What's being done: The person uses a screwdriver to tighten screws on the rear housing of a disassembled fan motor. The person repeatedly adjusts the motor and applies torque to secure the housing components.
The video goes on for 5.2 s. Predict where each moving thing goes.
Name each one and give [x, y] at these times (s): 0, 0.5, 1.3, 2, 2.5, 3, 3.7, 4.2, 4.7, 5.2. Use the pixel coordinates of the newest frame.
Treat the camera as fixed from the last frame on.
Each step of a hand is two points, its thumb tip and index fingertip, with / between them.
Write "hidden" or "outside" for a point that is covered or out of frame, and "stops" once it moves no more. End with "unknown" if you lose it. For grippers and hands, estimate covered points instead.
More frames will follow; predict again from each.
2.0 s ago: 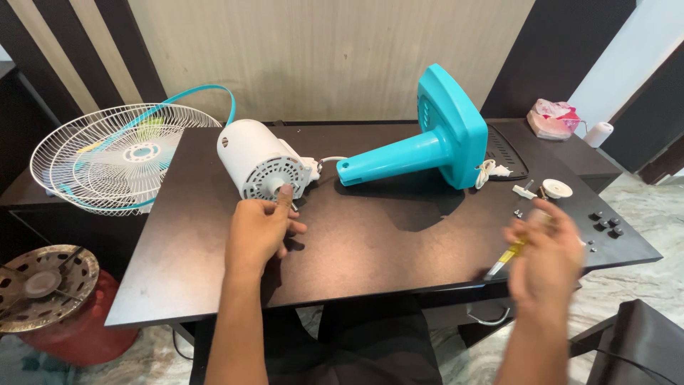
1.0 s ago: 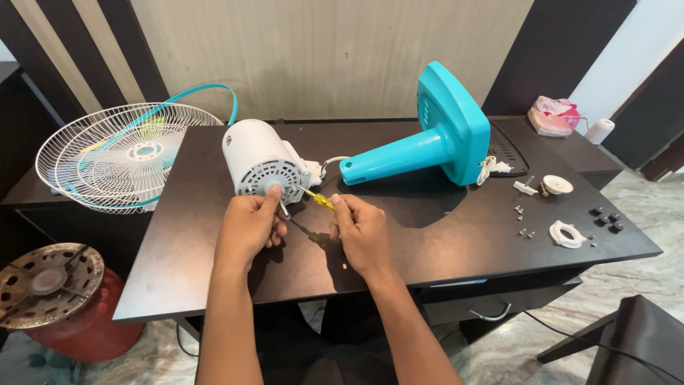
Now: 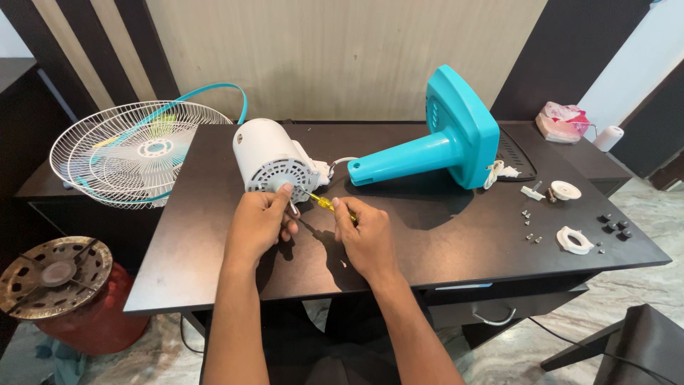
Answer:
yellow-handled screwdriver: [326, 203] [324, 206] [324, 206] [327, 203] [328, 203] [327, 203] [324, 207] [315, 205] [314, 205] [310, 212]
right hand: [335, 201]/[329, 207] [327, 208]/[324, 202] [320, 212]/[320, 197] [324, 206]/[327, 198] [321, 207]/[324, 199] [321, 208]/[323, 199] [315, 212]/[322, 195] [317, 213]/[315, 194] [310, 222]/[320, 203] [307, 236]/[313, 221]

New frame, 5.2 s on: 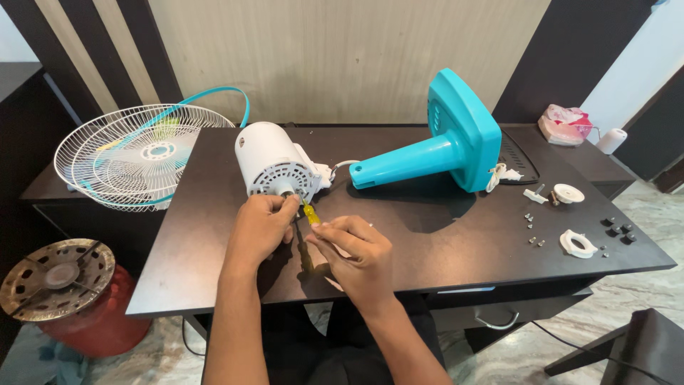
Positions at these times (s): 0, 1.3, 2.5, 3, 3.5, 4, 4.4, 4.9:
white fan motor: [278, 165] [279, 173] [280, 179] stops
yellow-handled screwdriver: [311, 215] [334, 213] stops
left hand: [295, 196]/[293, 225] [269, 171]/[260, 189] [278, 149]/[276, 139] stops
right hand: [308, 240]/[314, 225] [338, 226]/[347, 209] [340, 226]/[344, 212] [339, 228]/[348, 208] [343, 229]/[349, 210] [342, 226]/[348, 210] [345, 224]/[351, 209] [347, 222]/[352, 211]

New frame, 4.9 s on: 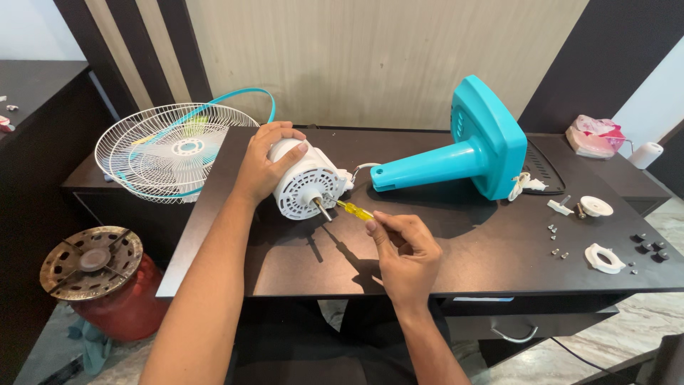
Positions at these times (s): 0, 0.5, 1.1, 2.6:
right hand: [369, 225]/[374, 213] [370, 225]/[375, 214] [369, 226]/[374, 215] [357, 232]/[361, 223]

